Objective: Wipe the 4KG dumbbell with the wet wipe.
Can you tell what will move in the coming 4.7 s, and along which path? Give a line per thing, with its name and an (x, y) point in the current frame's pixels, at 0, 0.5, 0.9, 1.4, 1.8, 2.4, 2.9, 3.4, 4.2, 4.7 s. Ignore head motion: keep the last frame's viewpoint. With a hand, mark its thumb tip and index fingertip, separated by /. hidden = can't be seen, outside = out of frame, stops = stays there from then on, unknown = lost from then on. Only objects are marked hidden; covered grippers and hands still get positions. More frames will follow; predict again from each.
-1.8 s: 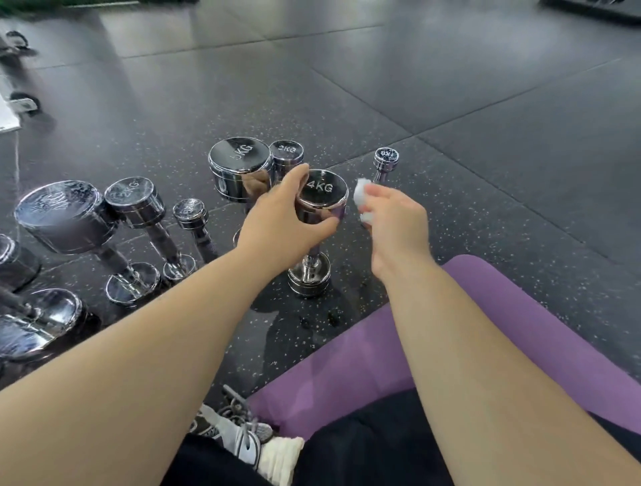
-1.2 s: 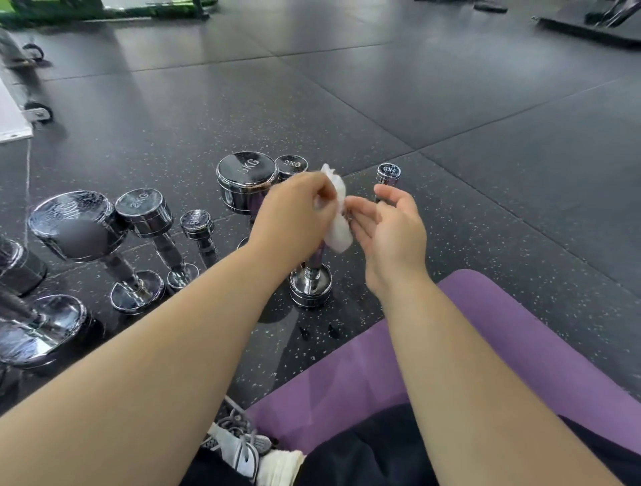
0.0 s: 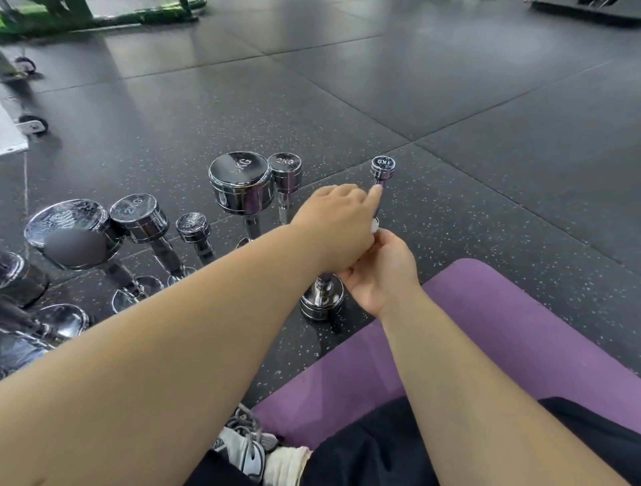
white wet wipe: (374, 226) (341, 251) (325, 251) (319, 250) (323, 220) (338, 216) (341, 211) (348, 250) (309, 242) (314, 205)
chrome 4KG dumbbell: (327, 273) (332, 256) (331, 257) stops
left hand: (374, 216)/(373, 177) (335, 203)/(335, 222) (328, 192)/(331, 188) (299, 243)/(310, 207) (309, 198)/(325, 194) (323, 203)/(328, 181) (294, 216)/(311, 190) (297, 207)/(313, 194) (289, 236)/(300, 228) (310, 199)/(321, 187)
right hand: (366, 232)/(348, 225) (355, 218)/(322, 218) (350, 215)/(328, 216) (370, 192)/(341, 197) (372, 188)/(343, 190) (348, 200)/(338, 183) (342, 200)/(337, 210) (356, 238)/(351, 264) (337, 221)/(348, 241) (357, 215)/(346, 221)

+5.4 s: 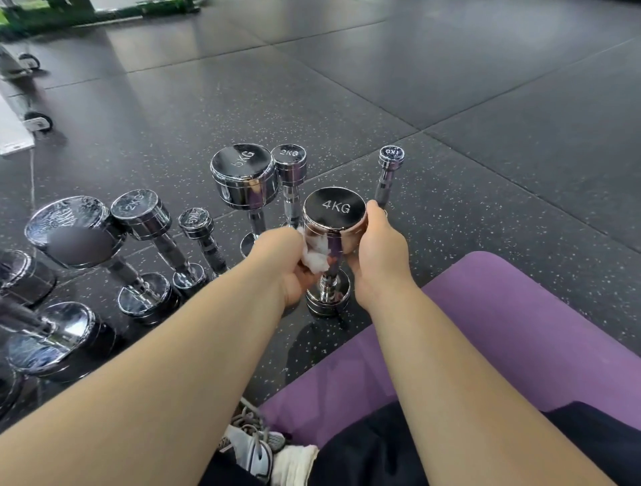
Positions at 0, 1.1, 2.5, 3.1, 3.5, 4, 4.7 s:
white wet wipe: (314, 257) (343, 268) (371, 239) hidden hidden hidden (368, 204)
left hand: (300, 261)/(313, 245) (305, 238)/(330, 244) (293, 208)/(317, 224) (305, 200)/(316, 205) (297, 207)/(313, 226) (305, 221)/(305, 212) (356, 242)/(355, 238)
right hand: (363, 204)/(346, 211) (382, 230)/(361, 242) (372, 212)/(356, 214) (324, 172)/(313, 209) (346, 149)/(313, 214) (396, 196)/(353, 216) (402, 210)/(359, 220)

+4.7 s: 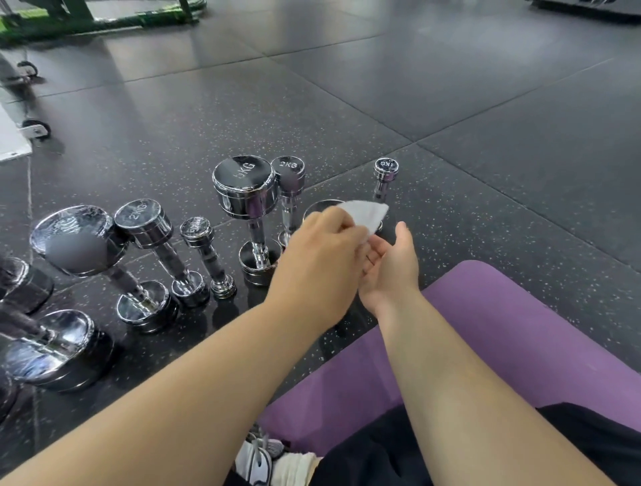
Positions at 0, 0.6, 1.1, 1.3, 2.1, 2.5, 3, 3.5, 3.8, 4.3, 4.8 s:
white wet wipe: (365, 214) (342, 198) (320, 213) (309, 219) (327, 220) (351, 226) (348, 204) (342, 207) (297, 232) (325, 267) (336, 263)
chrome 4KG dumbbell: (325, 251) (330, 266) (329, 262) (334, 263) (327, 261) (325, 264) (326, 265) (325, 265) (326, 265) (330, 262) (330, 262)
left hand: (352, 252)/(352, 248) (348, 210)/(337, 210) (309, 217)/(330, 244) (313, 235)/(336, 213) (298, 223)/(311, 197) (292, 226)/(311, 207) (293, 224)/(314, 207) (289, 225)/(306, 206) (288, 213)/(301, 195) (315, 265)/(309, 245) (322, 249)/(314, 244)
right hand: (396, 221)/(355, 230) (405, 223)/(361, 229) (398, 221)/(359, 220) (391, 224)/(356, 222) (347, 206)/(330, 207) (353, 229)/(347, 216) (348, 207)/(342, 213) (349, 203)/(341, 215) (297, 193)/(289, 196) (366, 244)/(354, 248) (333, 268)/(334, 255)

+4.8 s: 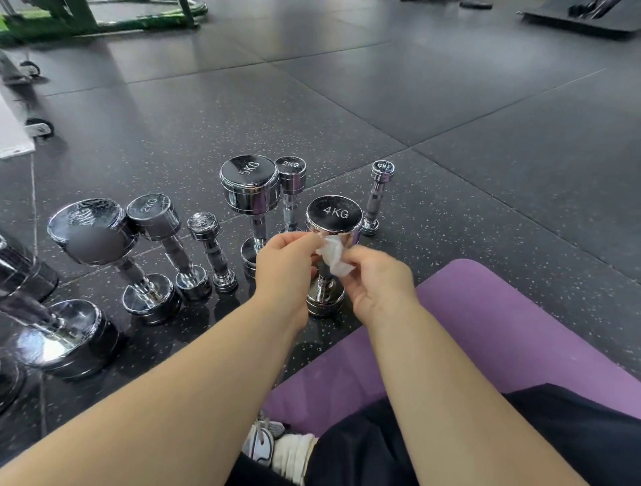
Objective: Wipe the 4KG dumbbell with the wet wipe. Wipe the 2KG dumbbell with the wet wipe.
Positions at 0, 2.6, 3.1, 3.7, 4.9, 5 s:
white wet wipe: (335, 256) (344, 203) (316, 199) (371, 277) (330, 210) (321, 209)
chrome 4KG dumbbell: (330, 256) (353, 191) stops
chrome 2KG dumbbell: (290, 197) (290, 197) (296, 200) (343, 281) (326, 261) (327, 261)
left hand: (323, 242)/(316, 237) (348, 159)/(351, 161) (309, 201)/(296, 168) (365, 281)/(341, 244) (322, 212)/(331, 212) (314, 215)/(323, 214)
right hand: (333, 260)/(333, 248) (346, 197)/(349, 185) (313, 191)/(307, 188) (372, 274)/(349, 259) (337, 227)/(361, 181) (345, 228)/(351, 197)

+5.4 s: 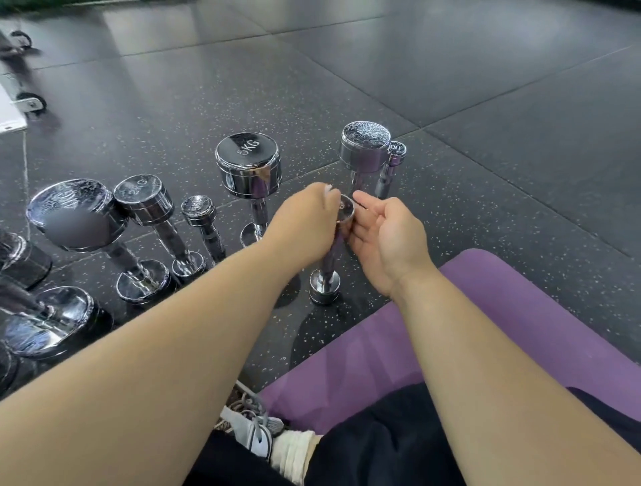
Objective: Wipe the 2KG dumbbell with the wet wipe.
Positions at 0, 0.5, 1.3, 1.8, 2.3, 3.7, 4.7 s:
white wet wipe: (329, 188) hidden hidden hidden (329, 222) (353, 220) (353, 223)
left hand: (331, 191)/(332, 211) (362, 217)/(353, 217) (336, 182)/(323, 209) (341, 182)/(334, 210) (325, 236)/(346, 224) (337, 246)/(336, 202) (342, 245)/(351, 215)
right hand: (370, 208)/(351, 194) (386, 201)/(346, 198) (314, 262)/(315, 245) (314, 264)/(313, 252) (334, 248)/(332, 252) (362, 229)/(357, 247) (338, 234)/(340, 227)

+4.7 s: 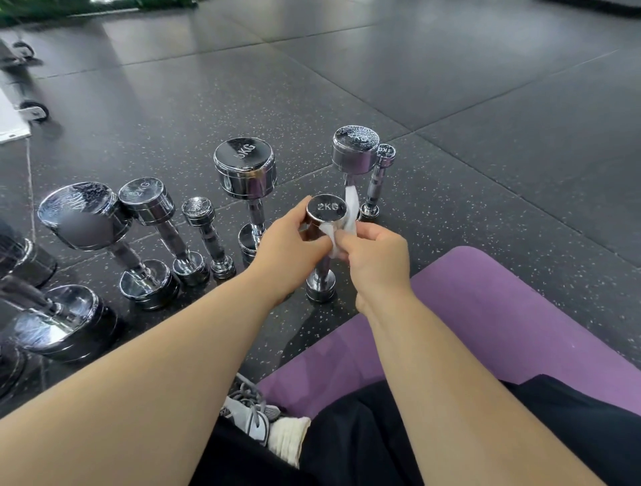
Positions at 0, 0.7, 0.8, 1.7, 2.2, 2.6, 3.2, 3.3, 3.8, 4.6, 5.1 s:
white wet wipe: (344, 220) (321, 228) (325, 229) (332, 198) (317, 199) (315, 209) (327, 225) (328, 223) (329, 208) (331, 198) hidden
left hand: (333, 241)/(341, 213) (303, 220)/(328, 216) (306, 212)/(318, 210) (321, 208)/(317, 169) (314, 198)/(334, 219) (304, 228)/(327, 196) (327, 227)/(309, 232) (325, 223)/(312, 221) (311, 192)/(321, 192) (308, 207)/(316, 197) (331, 272)/(334, 250)
right hand: (329, 231)/(331, 225) (332, 233)/(331, 226) (336, 228)/(342, 217) (341, 202)/(336, 210) (338, 207)/(340, 213) (333, 208)/(335, 215) (320, 249)/(334, 211) (321, 243)/(337, 207) (347, 211)/(336, 207) (339, 226)/(314, 217) (345, 216)/(339, 245)

